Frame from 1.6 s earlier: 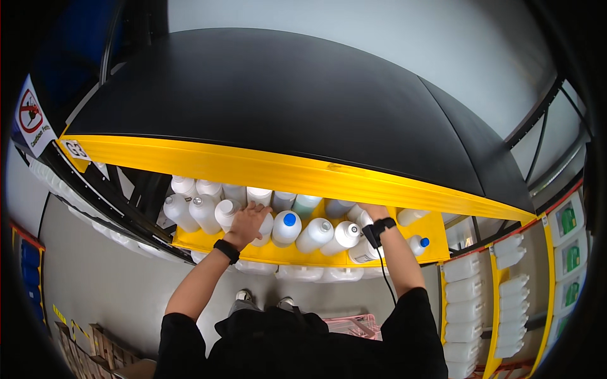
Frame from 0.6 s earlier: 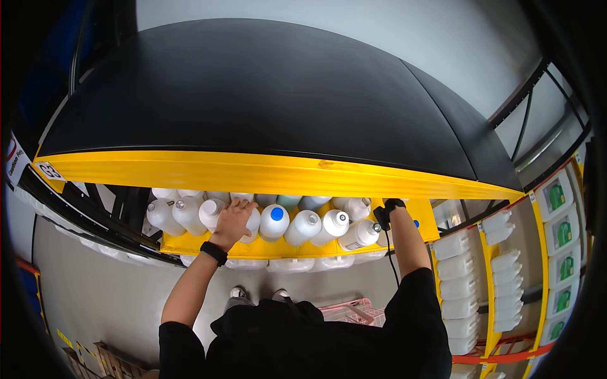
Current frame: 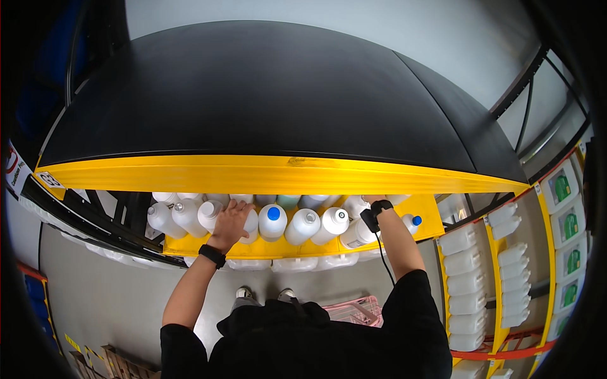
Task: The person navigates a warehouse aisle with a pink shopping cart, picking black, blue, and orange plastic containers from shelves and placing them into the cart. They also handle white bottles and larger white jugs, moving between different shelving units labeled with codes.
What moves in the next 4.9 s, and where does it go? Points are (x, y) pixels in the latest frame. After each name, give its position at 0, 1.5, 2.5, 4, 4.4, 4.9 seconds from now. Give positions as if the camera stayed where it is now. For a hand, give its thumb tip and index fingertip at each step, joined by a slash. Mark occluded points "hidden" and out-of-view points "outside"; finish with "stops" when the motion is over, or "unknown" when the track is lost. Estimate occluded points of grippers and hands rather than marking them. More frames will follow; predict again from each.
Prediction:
pink shopping cart: (355, 313) (355, 313) (355, 313) (398, 337) stops
translucent bottle with blue cap: (409, 224) (409, 224) (418, 229) (370, 226) stops
translucent bottle with black cap: (398, 199) (398, 199) (398, 199) (403, 188) (401, 191) (385, 201)
left hand: (246, 234)/(252, 208) (243, 236)/(249, 208) (339, 177)/(339, 161) (409, 173)/(419, 169) (405, 183)/(410, 176) (387, 192)/(392, 184)

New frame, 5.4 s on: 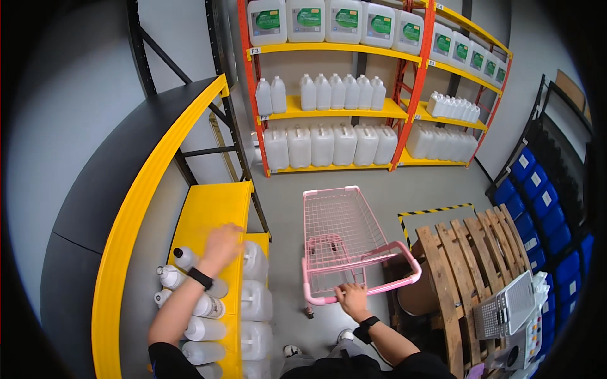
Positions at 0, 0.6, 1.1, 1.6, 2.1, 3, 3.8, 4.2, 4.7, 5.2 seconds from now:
pink shopping cart: (341, 242) (334, 222) (345, 196) (368, 179) (387, 161) (398, 152) (406, 153) stops
translucent jug with yellow-marked cap: (308, 93) (308, 93) (308, 93) (308, 93) (308, 93) (308, 93) (302, 91) (291, 88) stops
translucent jug with blue-marked cap: (323, 92) (323, 92) (323, 92) (323, 92) (323, 92) (323, 92) (323, 92) (323, 92) (313, 91) (306, 86)
left hand: (243, 246)/(240, 232) (326, 279)/(320, 272) (317, 234)/(315, 230) (329, 183)/(330, 182) (348, 163)/(346, 152) (280, 194)/(279, 199) (275, 89)/(269, 89) stops
right hand: (334, 291)/(340, 289) (379, 269)/(381, 268) (366, 242)/(373, 244) (363, 213)/(369, 213) (365, 170)/(370, 176) (385, 144)/(389, 139) (299, 90)/(304, 91) (292, 90)/(297, 88) (316, 88)/(322, 89) (337, 85)/(345, 81)

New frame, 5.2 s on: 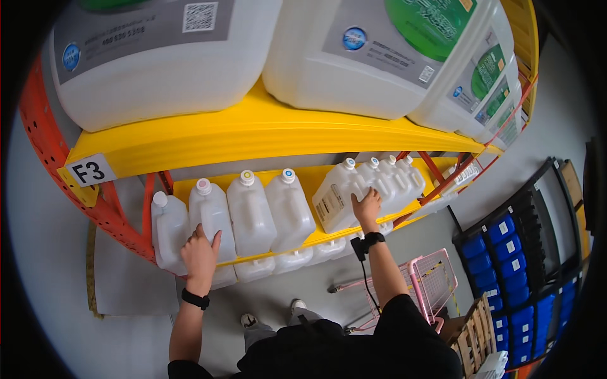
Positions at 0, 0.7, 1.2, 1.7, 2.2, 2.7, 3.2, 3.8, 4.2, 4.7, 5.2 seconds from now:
pink shopping cart: (422, 289) (422, 289) (422, 289) (422, 289) (422, 289) (422, 289) (423, 284) (415, 291) (430, 279) (445, 269) (457, 267)
translucent jug with blue-marked cap: (340, 197) (325, 206) (326, 201) (326, 201) (326, 201) (326, 201) (326, 201) (326, 201) (326, 201) (326, 201) hidden
translucent jug with blue-marked cap: (374, 188) (374, 188) (354, 194) (350, 196) (350, 196) (350, 196) (350, 196) (350, 196) (350, 196) (350, 196) hidden
translucent labelled jug with pale yellow cap: (394, 183) (394, 183) (394, 183) (380, 190) (370, 192) (370, 192) (370, 192) (370, 192) (370, 192) (370, 192) hidden
translucent jug with white cap: (411, 178) (411, 178) (411, 178) (411, 178) (405, 181) (387, 184) stops
left hand: (216, 235)/(199, 229) (327, 233)/(331, 206) (328, 226)/(329, 203) (330, 227)/(332, 204) (327, 229)/(328, 205) (329, 225)/(329, 201) (395, 274)/(401, 263) (399, 287)/(399, 285) (421, 273)/(421, 272) (446, 259)/(446, 258) (464, 256)/(466, 252)
right hand: (355, 194)/(372, 186) (350, 210)/(356, 198) (357, 202)/(366, 202) (393, 188)/(401, 187) (395, 184)/(403, 182) (395, 187)/(401, 185) (417, 269)/(422, 263) (411, 330)/(412, 332) (435, 312)/(435, 314) (458, 293)/(458, 294) (471, 283)/(471, 285)

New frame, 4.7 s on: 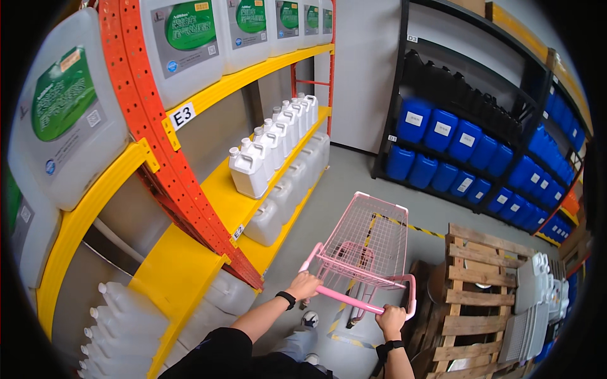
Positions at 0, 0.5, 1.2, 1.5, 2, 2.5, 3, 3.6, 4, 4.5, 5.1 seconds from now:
pink shopping cart: (364, 251) (388, 225) (387, 198) stops
small white rectangular jug: (247, 172) (247, 172) (243, 172) (241, 176) (219, 192) (214, 190) stops
small white rectangular jug: (259, 161) (259, 161) (259, 161) (259, 161) (257, 158) (230, 175) stops
small white rectangular jug: (270, 149) (270, 149) (270, 149) (270, 149) (270, 149) (270, 149) (265, 149) (244, 163) stops
small white rectangular jug: (279, 139) (279, 139) (279, 139) (279, 139) (279, 139) (279, 139) (279, 139) (279, 139) (274, 139) (256, 154) (257, 154)
small white jug with grey cap: (287, 129) (287, 129) (287, 129) (287, 129) (287, 129) (287, 129) (287, 129) (287, 129) (287, 129) (287, 129) (273, 133)
left hand: (317, 290)/(316, 287) (358, 248)/(358, 237) (250, 166)/(241, 175) (243, 176)/(242, 187) (230, 191)/(228, 201) (230, 189)/(228, 199) (238, 188)/(229, 186) (243, 185)/(235, 174) (243, 185)/(237, 175) stops
right hand: (381, 313)/(384, 312) (407, 263)/(410, 264) (355, 181)/(355, 175) (309, 165)/(306, 158) (260, 156)/(262, 149) (234, 179)/(236, 175) (271, 144)/(275, 140) (250, 161)/(250, 157) (276, 138)/(281, 138) (262, 152)/(264, 153) (274, 131)/(276, 129)

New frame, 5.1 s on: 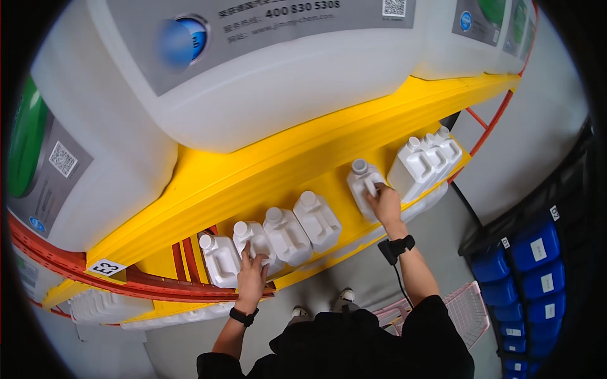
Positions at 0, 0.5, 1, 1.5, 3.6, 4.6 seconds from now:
pink shopping cart: (446, 317) (446, 317) (446, 317) (446, 317) (446, 317) (434, 332)
small white jug with grey cap: (367, 189) (344, 203) (344, 203) (344, 203) (344, 203) hidden
small white rectangular jug: (412, 167) (412, 167) (393, 177) (372, 187) (372, 187) hidden
small white rectangular jug: (432, 157) (432, 157) (432, 157) (432, 159) (395, 180) hidden
small white rectangular jug: (449, 150) (449, 150) (449, 150) (449, 150) (418, 164) (416, 170)
left hand: (266, 267)/(265, 258) (265, 269)/(263, 261) (263, 267)/(262, 260) (259, 266)/(260, 260) (262, 264)/(259, 257) (374, 377)/(387, 368)
right hand: (367, 194)/(374, 188) (372, 185)/(386, 175) (395, 177)/(402, 177) (420, 163)/(434, 155) (423, 172)/(432, 165) outside

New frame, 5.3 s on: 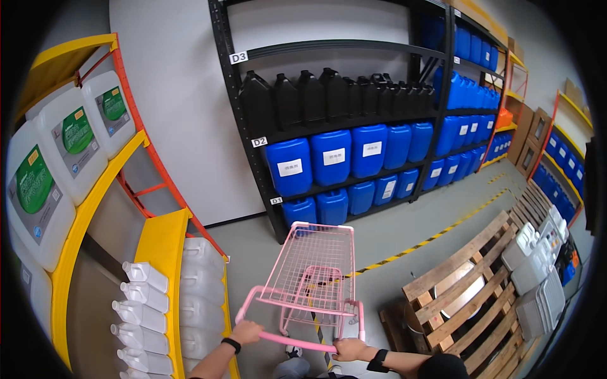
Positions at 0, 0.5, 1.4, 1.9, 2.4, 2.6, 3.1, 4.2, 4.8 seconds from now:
pink shopping cart: (313, 280) (332, 253) (384, 215) (407, 198) (430, 183) (444, 182) (469, 174) (499, 160) (506, 152)
left hand: (258, 336)/(260, 333) (274, 266)/(274, 267) (340, 213)/(339, 214) (363, 203)/(363, 204) (392, 194)/(393, 194) (406, 188)/(408, 188) (436, 177)/(437, 178) (478, 160)/(479, 161) (491, 156)/(492, 157)
right hand: (333, 357)/(337, 349) (312, 317)/(323, 314) (364, 258)/(369, 263) (385, 247)/(391, 252) (418, 232)/(421, 235) (432, 221)/(435, 224) (461, 204)/(463, 208) (499, 182)/(500, 184) (510, 174)/(512, 176)

